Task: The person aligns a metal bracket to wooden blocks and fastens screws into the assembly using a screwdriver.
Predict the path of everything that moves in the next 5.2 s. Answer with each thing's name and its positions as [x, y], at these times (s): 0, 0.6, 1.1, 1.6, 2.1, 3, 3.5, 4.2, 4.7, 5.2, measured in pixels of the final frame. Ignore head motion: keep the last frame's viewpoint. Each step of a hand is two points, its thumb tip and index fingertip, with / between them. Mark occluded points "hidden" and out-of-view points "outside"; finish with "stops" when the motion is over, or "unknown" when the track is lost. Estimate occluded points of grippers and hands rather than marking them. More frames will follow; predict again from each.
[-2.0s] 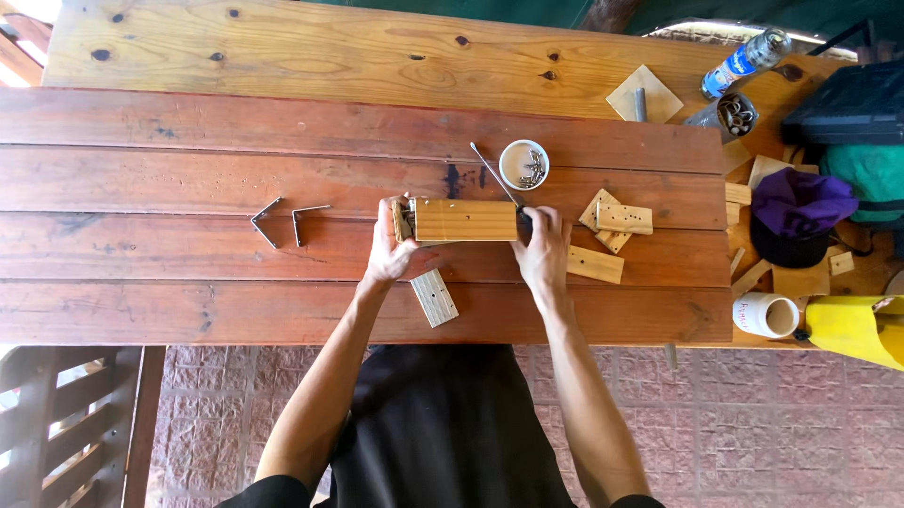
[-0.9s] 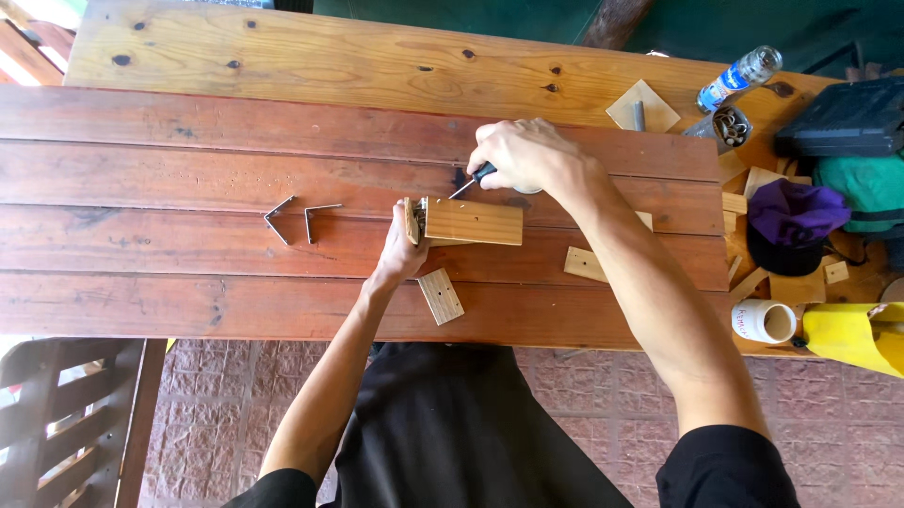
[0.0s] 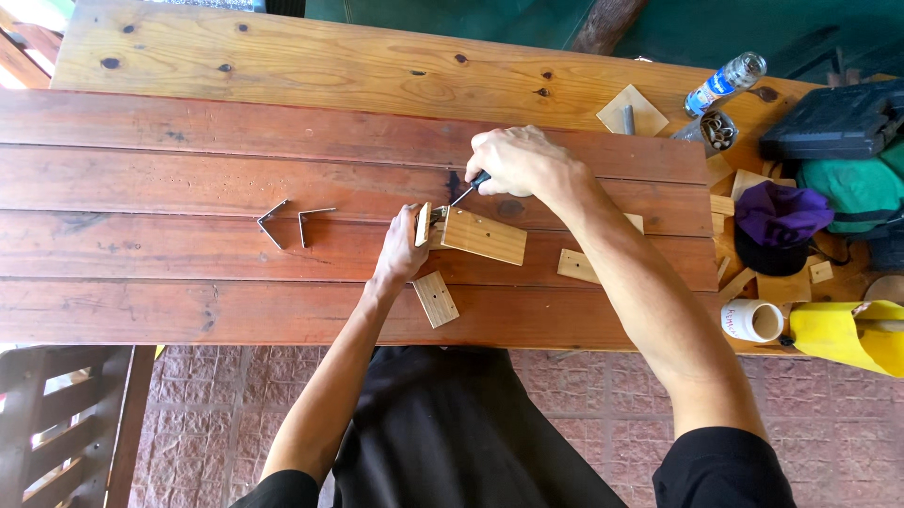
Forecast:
black-handled screwdriver: [475, 183] [468, 185] [446, 209] hidden hidden hidden hidden hidden hidden hidden
left hand: [435, 230]/[423, 208] [435, 243]/[425, 207] [417, 243]/[417, 217] [420, 242]/[419, 219] stops
right hand: [486, 190]/[477, 183] [481, 191]/[470, 184] [456, 186]/[452, 186] [447, 185]/[442, 185] [446, 193]/[440, 175] [453, 185]/[459, 188] [446, 184]/[441, 189] [438, 177]/[449, 181] [438, 196]/[430, 180] [439, 195]/[420, 175]

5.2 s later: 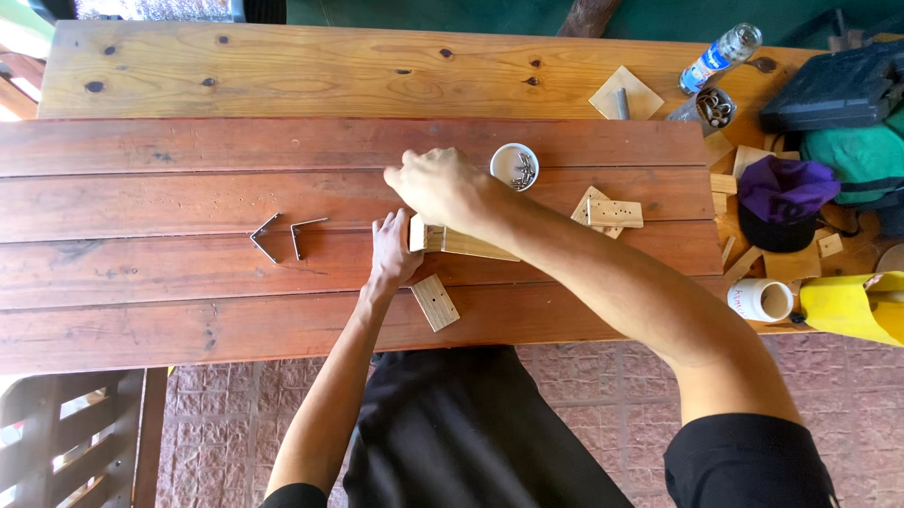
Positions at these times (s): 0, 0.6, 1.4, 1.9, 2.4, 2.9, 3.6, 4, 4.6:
wooden block assembly with metal bracket: [458, 241] [437, 245] [420, 242] [447, 244] [455, 242] [457, 241] [451, 244] [423, 244] [444, 244]
right hand: [430, 198]/[410, 178] [414, 182]/[412, 191] [417, 192]/[417, 202] [425, 183]/[420, 186] [435, 190]/[427, 188] [441, 193]/[425, 175] [427, 191]/[416, 176] [415, 191]/[408, 196] [425, 182]/[431, 197]

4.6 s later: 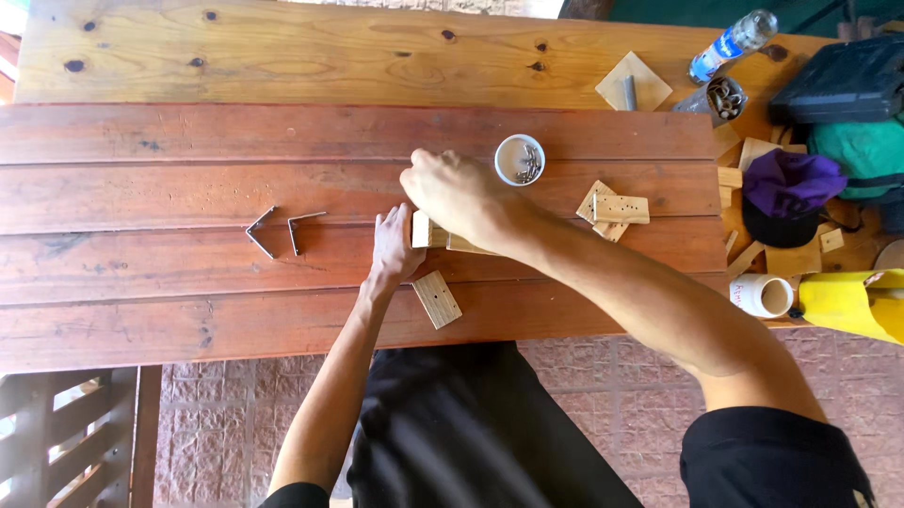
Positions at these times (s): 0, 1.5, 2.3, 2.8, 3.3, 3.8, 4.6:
wooden block assembly with metal bracket: [446, 240] [454, 237] [473, 234] [474, 224] [470, 226] [468, 233] [469, 236]
black-handled screwdriver: hidden hidden [448, 213] [469, 187] [416, 192] stops
right hand: [431, 180]/[437, 196] [442, 195]/[439, 203] [469, 191]/[479, 197] [489, 188]/[487, 179] [459, 202]/[455, 198] [435, 207]/[431, 209] [439, 204]/[437, 214]

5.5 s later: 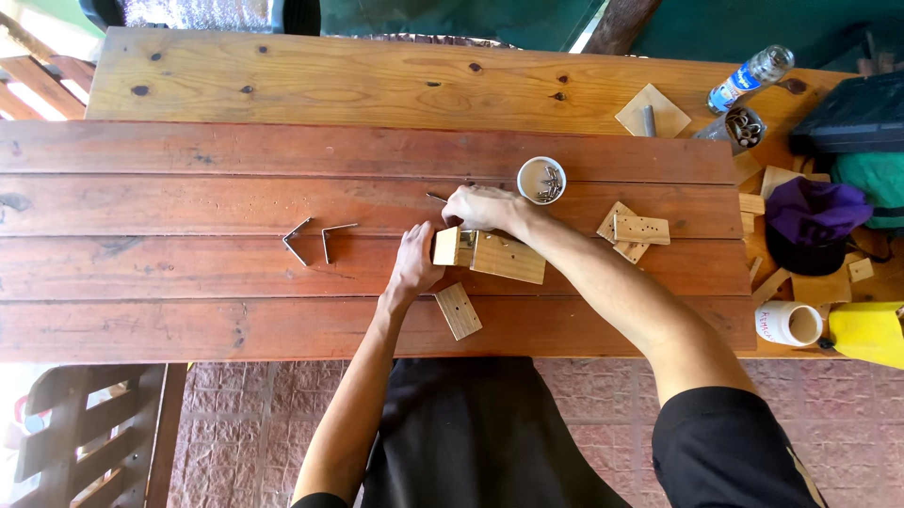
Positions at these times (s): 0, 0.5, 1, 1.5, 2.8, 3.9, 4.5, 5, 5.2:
wooden block assembly with metal bracket: [490, 254] [489, 255] [489, 253] [488, 253] [488, 264] [479, 264] [451, 272] [441, 269] [435, 270]
black-handled screwdriver: [442, 199] [442, 199] [442, 199] [442, 199] [442, 199] [489, 223] [476, 249] [506, 244] [532, 237]
left hand: [438, 260]/[443, 234] [436, 260]/[440, 235] [436, 257]/[438, 234] [436, 257]/[438, 234] [444, 273]/[441, 231] [454, 259]/[440, 285] [441, 237]/[433, 248] [424, 222]/[441, 219] [461, 242]/[456, 230]
right hand: [460, 228]/[455, 228] [470, 232]/[462, 231] [455, 233]/[459, 233] [458, 229]/[458, 240] [456, 242]/[456, 236] [495, 231]/[494, 229] [481, 262]/[483, 256] [505, 260]/[507, 247] [536, 248]/[529, 245]

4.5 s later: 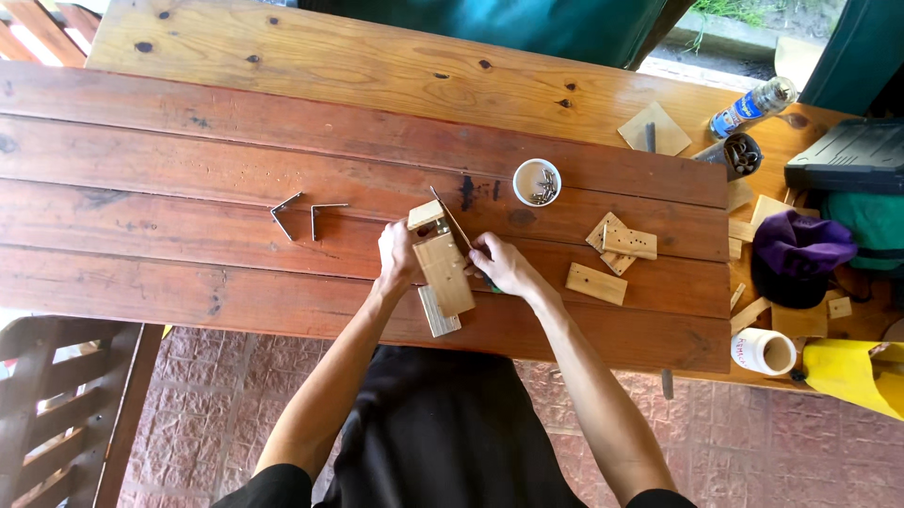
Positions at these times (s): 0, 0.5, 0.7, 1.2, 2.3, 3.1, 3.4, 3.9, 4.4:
wooden block assembly with metal bracket: [439, 262] [429, 257] [423, 258] [425, 256] [436, 258] [454, 259] [463, 256] stops
black-handled screwdriver: [465, 240] [494, 239] [514, 235] [500, 219] hidden hidden [467, 202] [475, 201] [471, 185]
left hand: [433, 226]/[424, 236] [416, 209]/[434, 208] [452, 232]/[448, 220] [453, 228]/[449, 216] [438, 228]/[450, 226] [453, 226]/[450, 223] stops
right hand: [469, 254]/[472, 249] [493, 255]/[497, 242] [524, 244]/[518, 241] [512, 227]/[514, 227] [475, 204]/[476, 215] [474, 202]/[478, 196] [473, 216]/[483, 189] [486, 191]/[503, 205] [480, 183]/[480, 183]

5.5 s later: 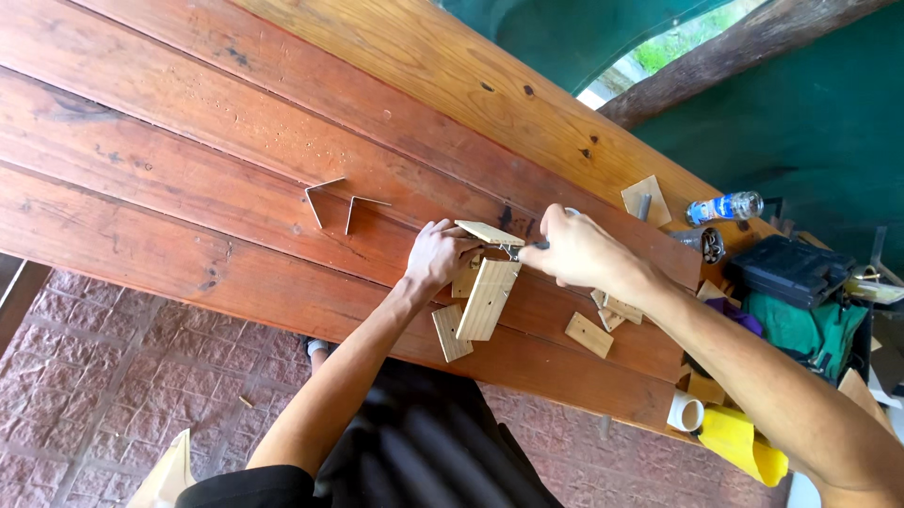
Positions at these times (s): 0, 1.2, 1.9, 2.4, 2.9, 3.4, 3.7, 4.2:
right hand: [532, 253]/[548, 240] [546, 242]/[541, 243] [543, 262]/[538, 250] [529, 254]/[552, 238] [536, 242]/[542, 247] [543, 247]/[539, 238] [535, 243]/[542, 250] [534, 243]/[535, 243]

